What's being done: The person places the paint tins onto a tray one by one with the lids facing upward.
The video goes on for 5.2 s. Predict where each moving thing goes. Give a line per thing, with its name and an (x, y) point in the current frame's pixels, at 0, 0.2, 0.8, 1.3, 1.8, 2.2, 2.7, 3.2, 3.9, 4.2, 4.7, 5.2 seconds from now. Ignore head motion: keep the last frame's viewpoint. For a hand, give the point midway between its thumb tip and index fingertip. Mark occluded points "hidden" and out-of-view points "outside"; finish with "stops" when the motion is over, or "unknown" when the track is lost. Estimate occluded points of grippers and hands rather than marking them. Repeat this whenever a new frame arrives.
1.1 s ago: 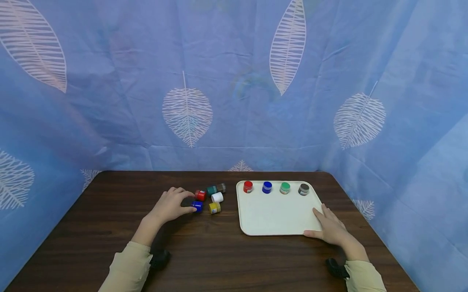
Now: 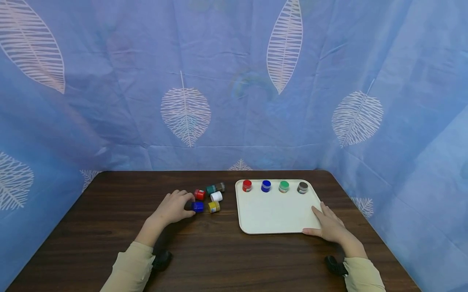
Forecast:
blue paint tin: (198, 208) (199, 207) (209, 203) (223, 202) (240, 201) (252, 203) (267, 200) (281, 201) (297, 204) (302, 202) (307, 202) (311, 202)
left hand: (200, 208) (202, 209) (211, 205) (228, 203) (245, 201) (258, 203) (272, 200) (288, 201) (303, 202) (308, 201) (312, 200) (316, 199)

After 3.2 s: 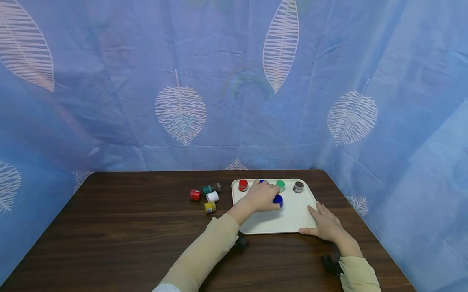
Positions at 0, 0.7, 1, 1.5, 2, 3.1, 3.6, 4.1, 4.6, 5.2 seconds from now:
blue paint tin: (278, 201) (294, 203) (298, 202) (303, 201) stops
left hand: (284, 201) (300, 201) (304, 200) (308, 199) (312, 199) (295, 207) (268, 208) (239, 203) (219, 203) (220, 210)

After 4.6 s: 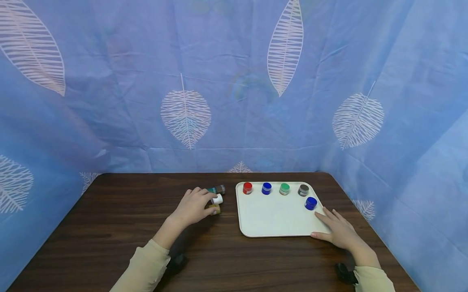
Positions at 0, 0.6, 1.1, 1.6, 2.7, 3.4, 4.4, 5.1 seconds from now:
yellow paint tin: (215, 209) (216, 209) (216, 212) (215, 214) (249, 207) (275, 201) (291, 201) (292, 202)
left hand: (223, 205) (224, 212) (222, 216) (222, 218) (256, 210) (282, 204) (299, 200) (300, 200)

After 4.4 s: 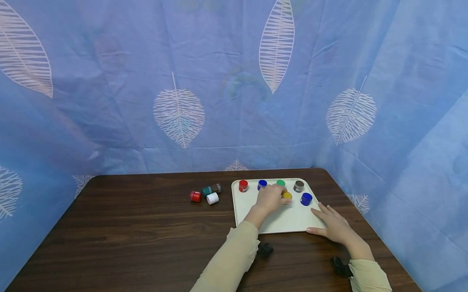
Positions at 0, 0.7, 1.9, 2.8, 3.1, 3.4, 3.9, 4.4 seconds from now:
left hand: (295, 197) (296, 197) (283, 203) (248, 203) (237, 200) (227, 196) (221, 199) (224, 206)

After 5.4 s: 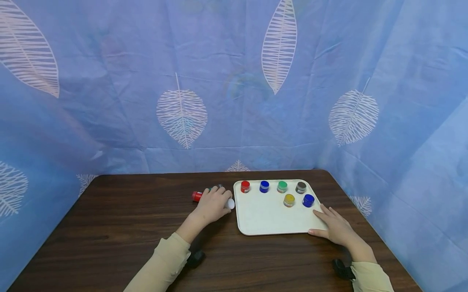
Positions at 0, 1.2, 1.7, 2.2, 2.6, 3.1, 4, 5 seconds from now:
white paint tin: (230, 204) (259, 195) (267, 198) (270, 200) stops
left hand: (236, 205) (265, 195) (272, 198) (276, 200) (276, 201) (276, 200) (272, 193) (235, 181)

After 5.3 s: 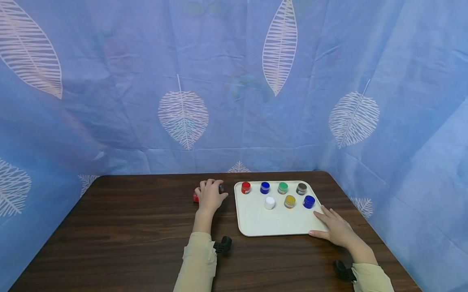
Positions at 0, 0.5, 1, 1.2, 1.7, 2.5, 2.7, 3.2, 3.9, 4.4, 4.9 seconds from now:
brown paint tin: (221, 189) (222, 190) (223, 190) (224, 189) (230, 185) (248, 194) (249, 197) (248, 201) stops
left hand: (231, 187) (228, 190) (230, 192) (231, 189) (238, 186) (255, 195) (257, 197) (255, 201) (255, 202) (251, 194) (236, 185)

